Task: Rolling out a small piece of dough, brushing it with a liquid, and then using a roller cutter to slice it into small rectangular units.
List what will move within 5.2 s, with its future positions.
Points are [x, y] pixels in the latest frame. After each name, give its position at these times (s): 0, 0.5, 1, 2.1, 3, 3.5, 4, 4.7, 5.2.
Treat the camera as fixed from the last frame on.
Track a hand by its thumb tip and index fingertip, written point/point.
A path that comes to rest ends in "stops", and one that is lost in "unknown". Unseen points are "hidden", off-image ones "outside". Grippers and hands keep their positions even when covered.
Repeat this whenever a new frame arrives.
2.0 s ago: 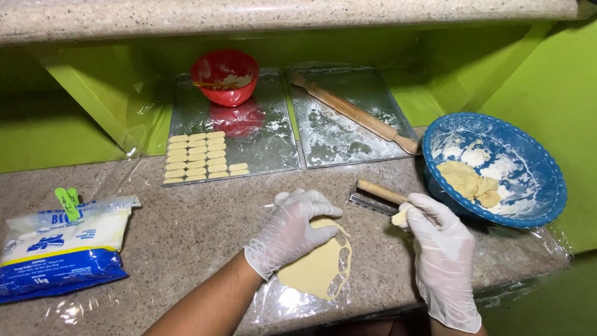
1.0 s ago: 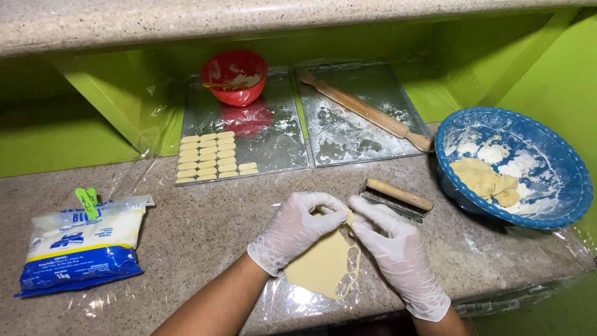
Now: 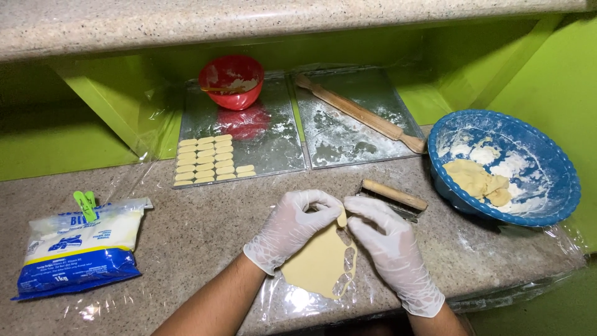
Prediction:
rolled dough sheet: [319, 263] [319, 263] [319, 263] [319, 263] [319, 263] [319, 263] [319, 263] [320, 260] [328, 253]
small oblong dough piece: [341, 218] [346, 225] [351, 224] [246, 158] stops
left hand: [342, 211]/[343, 220] [347, 220]/[347, 215] [352, 236]/[356, 199] [322, 229]/[320, 197] [326, 227]/[321, 199] [330, 225]/[323, 187] [322, 221]/[302, 217] [312, 240]/[317, 224] [311, 234]/[320, 215]
right hand: [352, 224]/[345, 204] [356, 218]/[345, 218] [356, 218]/[348, 218] [257, 148]/[255, 153] [250, 157]/[248, 165] [242, 157]/[238, 150] [318, 214]/[304, 214] [337, 231]/[339, 242] [357, 236]/[352, 234]

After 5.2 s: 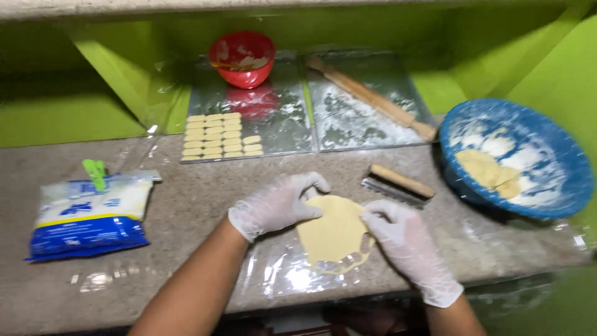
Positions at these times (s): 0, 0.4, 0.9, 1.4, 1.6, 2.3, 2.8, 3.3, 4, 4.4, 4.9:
wooden-handled metal dough cutter: [398, 186] [398, 186] [398, 186] [398, 186] [398, 186] [396, 183] [376, 230] [376, 230] [374, 229] [375, 229] [367, 226]
rolled dough sheet: [333, 232] [321, 221] [326, 223] stops
left hand: [318, 213]/[327, 196] [314, 185]/[323, 179] [334, 196]/[338, 172] [339, 208]/[340, 173] [341, 210]/[340, 172] [337, 197]/[343, 167] [342, 242]/[350, 216] [343, 232]/[350, 217] [343, 243]/[349, 219] stops
right hand: [363, 218]/[358, 216] [352, 233]/[345, 226] [337, 254]/[350, 200] [328, 293]/[341, 215] [332, 296]/[340, 220] [408, 192]/[411, 173] [396, 239]/[393, 215] [396, 239]/[393, 216] [390, 237]/[389, 212] [389, 238]/[390, 215] [373, 227]/[377, 203]

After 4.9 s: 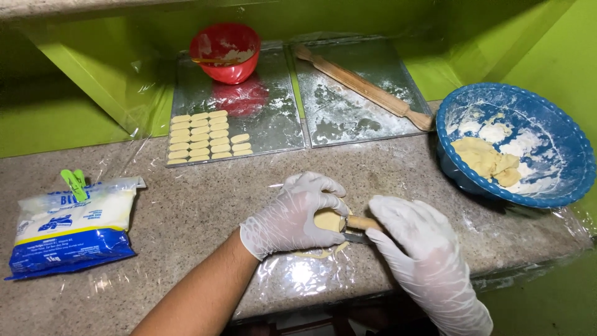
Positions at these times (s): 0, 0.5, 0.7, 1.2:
wooden-handled metal dough cutter: [363, 227] [351, 223] stops
left hand: [341, 242]/[345, 218] [343, 245]/[339, 226] [337, 245]/[338, 227] [332, 215]/[343, 202]
right hand: [369, 229]/[373, 204] [356, 229]/[349, 210] [355, 232]/[350, 216] [349, 229]/[352, 216]

